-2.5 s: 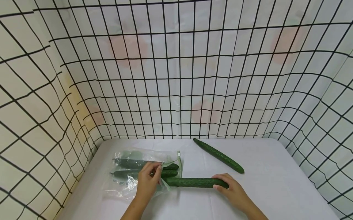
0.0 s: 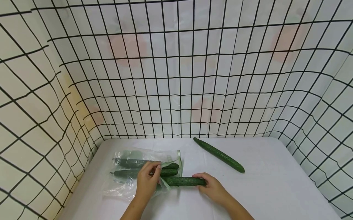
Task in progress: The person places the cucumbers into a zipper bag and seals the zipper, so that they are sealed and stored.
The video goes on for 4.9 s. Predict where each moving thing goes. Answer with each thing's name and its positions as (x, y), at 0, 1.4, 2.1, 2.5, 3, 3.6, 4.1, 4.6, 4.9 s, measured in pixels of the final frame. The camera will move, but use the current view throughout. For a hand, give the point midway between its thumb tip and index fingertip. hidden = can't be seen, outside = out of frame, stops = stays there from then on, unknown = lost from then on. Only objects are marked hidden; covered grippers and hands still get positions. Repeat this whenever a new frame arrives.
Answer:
green cucumber: (173, 182) (153, 181) (143, 181) stops
right hand: (196, 180) (182, 178) (175, 179) (175, 181) (178, 180) (185, 171) (193, 164) (208, 157) (217, 153)

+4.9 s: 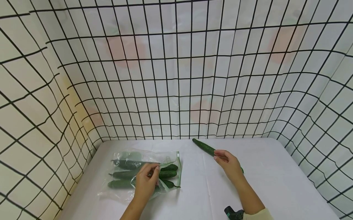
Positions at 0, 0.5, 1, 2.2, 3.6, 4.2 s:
green cucumber: (218, 155) (218, 155) (218, 155) (219, 156) (221, 161) (213, 172)
right hand: (216, 154) (228, 150) (233, 157) (234, 161) (241, 167) (236, 174)

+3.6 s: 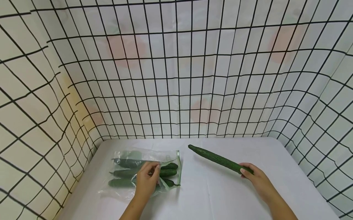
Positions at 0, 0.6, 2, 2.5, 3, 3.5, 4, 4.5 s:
green cucumber: (221, 160) (213, 171) (189, 183) (180, 184) (169, 188) (170, 189) (166, 188) (156, 189)
right hand: (241, 165) (236, 173) (209, 179) (200, 180) (189, 182) (193, 185) (188, 185) (179, 184)

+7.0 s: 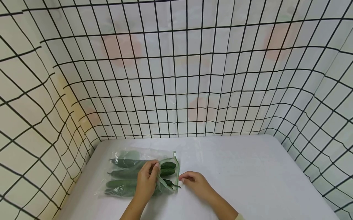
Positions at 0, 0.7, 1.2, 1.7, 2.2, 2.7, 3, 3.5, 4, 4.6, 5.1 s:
clear zipper bag with green print: (140, 174) (140, 172) (150, 170) (164, 167) (173, 161) (177, 157) (179, 157) (178, 156) (177, 157) (174, 161) (174, 164)
left hand: (162, 162) (161, 158) (162, 147) (162, 134) (159, 122) (156, 112) (161, 116) (160, 118) (160, 120) (155, 127) (180, 127)
right hand: (182, 178) (194, 165) (185, 157) (185, 148) (202, 140) (210, 126) (210, 118) (209, 117) (203, 119) (197, 122) (188, 125)

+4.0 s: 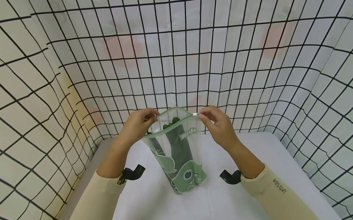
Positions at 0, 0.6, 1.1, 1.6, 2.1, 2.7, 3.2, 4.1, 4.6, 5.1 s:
clear zipper bag with green print: (176, 152) (174, 155) (173, 158) (173, 159) (173, 159) (175, 159) (175, 159) (177, 159) (179, 159) (180, 159)
left hand: (160, 117) (156, 123) (179, 123) (184, 125) (184, 128) (182, 130) (182, 130) (176, 130) (173, 131) (168, 132)
right hand: (201, 116) (195, 118) (187, 121) (188, 125) (190, 126) (197, 125) (199, 125) (207, 123) (210, 123) (214, 123)

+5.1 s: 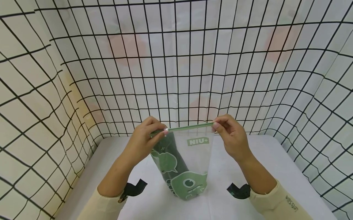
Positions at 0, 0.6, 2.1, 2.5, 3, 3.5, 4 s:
clear zipper bag with green print: (181, 160) (182, 160) (185, 158) (182, 142) (184, 125) (185, 144) (189, 161)
left hand: (170, 132) (163, 133) (147, 130) (151, 117) (159, 122) (161, 151) (167, 179)
right hand: (216, 125) (220, 124) (226, 120) (219, 109) (221, 114) (224, 141) (225, 167)

